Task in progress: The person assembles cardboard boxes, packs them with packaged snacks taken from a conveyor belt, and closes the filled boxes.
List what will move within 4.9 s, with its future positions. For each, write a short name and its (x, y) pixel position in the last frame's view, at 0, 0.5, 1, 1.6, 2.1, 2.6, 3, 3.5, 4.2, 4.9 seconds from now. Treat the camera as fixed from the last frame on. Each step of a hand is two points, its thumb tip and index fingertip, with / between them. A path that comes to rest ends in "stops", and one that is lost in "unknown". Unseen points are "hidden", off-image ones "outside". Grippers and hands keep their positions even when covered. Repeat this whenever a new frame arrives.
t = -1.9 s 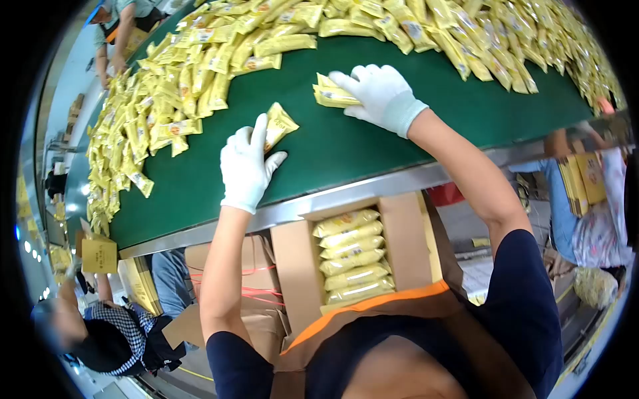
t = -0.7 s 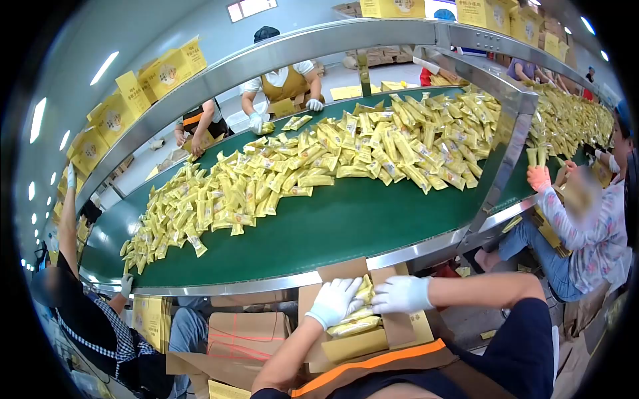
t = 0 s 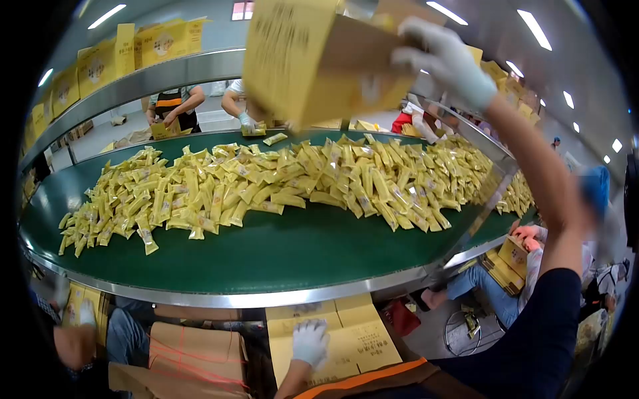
yellow cardboard box: (324, 65) (302, 40) (299, 25) hidden hidden hidden hidden hidden hidden hidden
yellow cardboard box: (339, 344) (339, 344) (339, 344) (325, 350) (322, 343) (334, 338) (356, 333) (366, 339) (360, 323) (354, 336)
left hand: (326, 335)/(324, 324) (326, 337)/(321, 323) (311, 336)/(301, 326) (293, 346)/(272, 334) (287, 336)/(281, 318) (304, 329)/(290, 303) (369, 342)/(367, 313) (384, 313)/(368, 288) (308, 334)/(299, 317) (317, 311)/(305, 288)
right hand: (397, 60)/(398, 45) (318, 9)/outside (350, 159)/(342, 146) (389, 333)/(390, 317) (418, 299)/(432, 268) (412, 280)/(416, 282) (387, 337)/(387, 331) (410, 298)/(400, 293) (386, 360)/(375, 348) (389, 284)/(387, 264)

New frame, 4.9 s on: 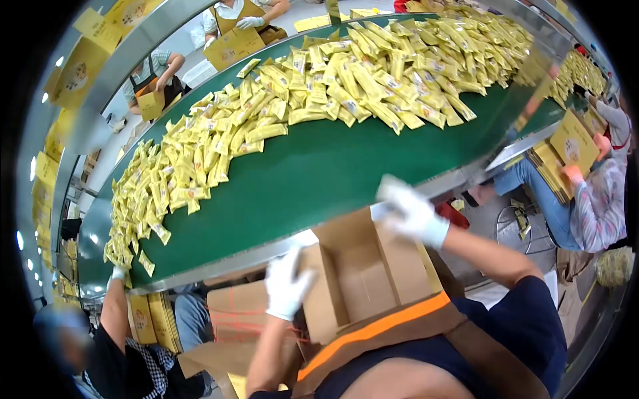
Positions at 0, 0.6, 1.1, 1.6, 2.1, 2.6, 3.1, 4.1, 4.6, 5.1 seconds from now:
bunch of yellow snack packets: hidden hidden (289, 209) (263, 175) (304, 186) (299, 189) (322, 165) (319, 176) (326, 170) (335, 174)
bunch of yellow snack packets: hidden hidden (357, 172) (332, 153) (354, 187) (347, 169) (364, 189) (394, 163) (395, 162) (354, 154)
left hand: (305, 265)/(288, 240) (251, 170)/(242, 164) (290, 200)/(267, 183) (281, 192)/(262, 173) (292, 204)/(292, 176) (299, 203)/(287, 185) (323, 184)/(311, 157) (326, 197)/(308, 164) (332, 193)/(317, 159) (346, 199)/(322, 156)
right hand: (387, 221)/(382, 191) (330, 124)/(334, 107) (367, 168)/(365, 150) (343, 163)/(348, 146) (364, 198)/(364, 177) (358, 177)/(348, 160) (379, 201)/(373, 175) (410, 175)/(394, 148) (405, 177)/(393, 149) (353, 168)/(364, 142)

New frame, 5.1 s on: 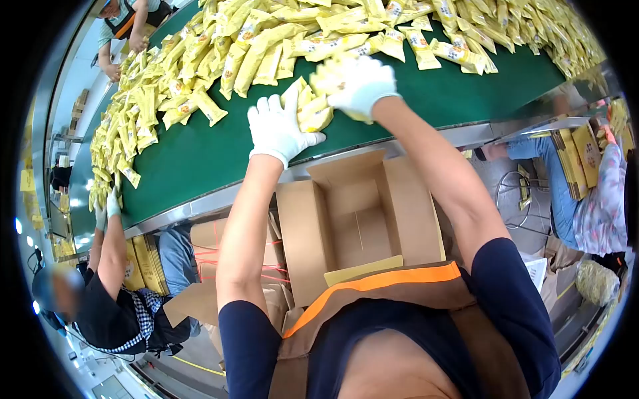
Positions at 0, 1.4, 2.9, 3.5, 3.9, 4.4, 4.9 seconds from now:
bunch of yellow snack packets: (308, 108) (366, 202) (388, 188) stops
bunch of yellow snack packets: (337, 85) (370, 264) (397, 231) stops
bunch of yellow snack packets: hidden hidden (338, 116) (342, 63) (325, 100) (333, 117) (314, 100)
bunch of yellow snack packets: hidden hidden (385, 116) (405, 83) (422, 77) (415, 96) (392, 129)
left hand: (319, 140)/(293, 86) (363, 214)/(375, 179) (340, 132)/(322, 86) (345, 82)/(327, 46) (330, 118)/(315, 84) (331, 140)/(315, 104) (322, 126)/(301, 94)
right hand: (332, 102)/(351, 72) (380, 272)/(367, 265) (396, 102)/(382, 96) (420, 91)/(407, 65) (428, 76)/(434, 70) (426, 115)/(417, 82) (410, 142)/(395, 115)

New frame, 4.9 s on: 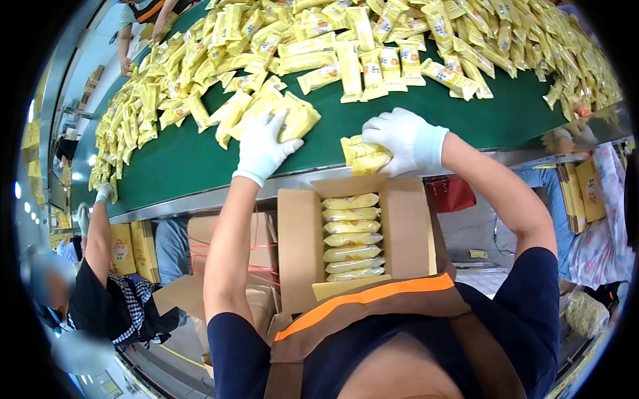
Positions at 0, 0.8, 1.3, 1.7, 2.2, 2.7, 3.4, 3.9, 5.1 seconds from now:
bunch of yellow snack packets: (295, 118) (300, 126) (256, 133) (279, 118) (287, 125) (312, 133) (241, 146) (371, 216) (376, 206)
bunch of yellow snack packets: (365, 155) (305, 70) (321, 118) (392, 132) (386, 128) (332, 108) (400, 127) (353, 268) (384, 251)
left hand: (299, 145)/(283, 111) (305, 153)/(281, 110) (258, 157)/(243, 113) (285, 142)/(265, 99) (296, 151)/(262, 112) (312, 167)/(295, 107) (256, 169)/(245, 125) (357, 246)/(373, 183) (331, 104)/(335, 73)
right hand: (382, 170)/(370, 140) (296, 91)/(322, 56) (325, 139)/(323, 107) (400, 151)/(393, 112) (393, 152)/(391, 108) (329, 119)/(324, 72) (398, 170)/(377, 119) (364, 286)/(343, 250) (407, 108)/(401, 79)

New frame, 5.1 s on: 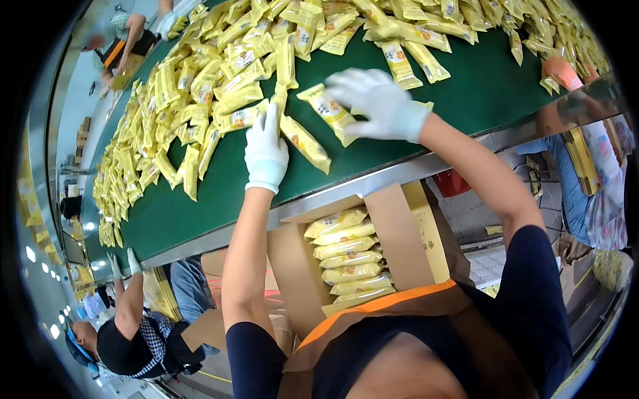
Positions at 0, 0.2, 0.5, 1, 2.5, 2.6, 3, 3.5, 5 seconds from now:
yellow cardboard box: (349, 257) (349, 257) (349, 257) (349, 257) (278, 297) hidden hidden hidden hidden
yellow cardboard box: hidden hidden hidden hidden (371, 248) (371, 248) (371, 248) (371, 248) (386, 314)
bunch of yellow snack packets: (278, 105) (252, 122) (330, 122) (297, 160) hidden hidden hidden hidden hidden
bunch of yellow snack packets: hidden (381, 109) (349, 73) (329, 107) hidden hidden hidden hidden hidden
left hand: (276, 137)/(270, 105) (253, 152)/(235, 118) (298, 138)/(320, 107) (282, 181)/(279, 154) (284, 243)/(287, 224) (320, 243)/(321, 224) (361, 245)/(350, 223) (333, 238)/(307, 224) (295, 328)/(264, 261)
right hand: (351, 122)/(335, 92) (393, 124)/(388, 97) (350, 86)/(355, 60) (348, 125)/(337, 93) (422, 361)/(400, 378) unknown

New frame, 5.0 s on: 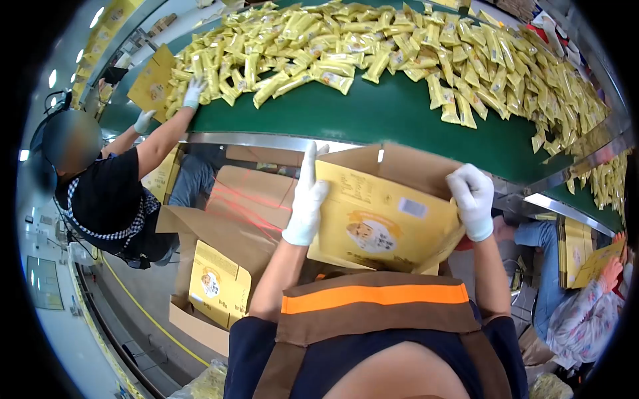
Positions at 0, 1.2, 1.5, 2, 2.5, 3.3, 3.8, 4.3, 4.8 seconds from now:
yellow cardboard box: (384, 211) (375, 211) (399, 219) (397, 214) (400, 216) (412, 208) stops
bunch of yellow snack packets: hidden hidden hidden hidden hidden (377, 79) (363, 85) (358, 105) (361, 104)
bunch of yellow snack packets: hidden hidden hidden hidden hidden (437, 85) (438, 103) (448, 133) (497, 119)
left hand: (321, 178)/(318, 142) (333, 168)/(339, 158) (362, 225)/(364, 205) (402, 208)/(402, 185) (377, 218)/(371, 188) (379, 76)/(369, 68) (358, 99)/(346, 88) (351, 115)/(352, 94) (363, 112)/(356, 94)
right hand: (439, 184)/(444, 188) (435, 239)/(418, 236) (437, 244)/(427, 225) (399, 250)/(399, 236) (427, 240)/(433, 207) (438, 89)/(444, 84) (442, 103)/(442, 89) (450, 144)/(450, 116) (491, 114)/(500, 119)

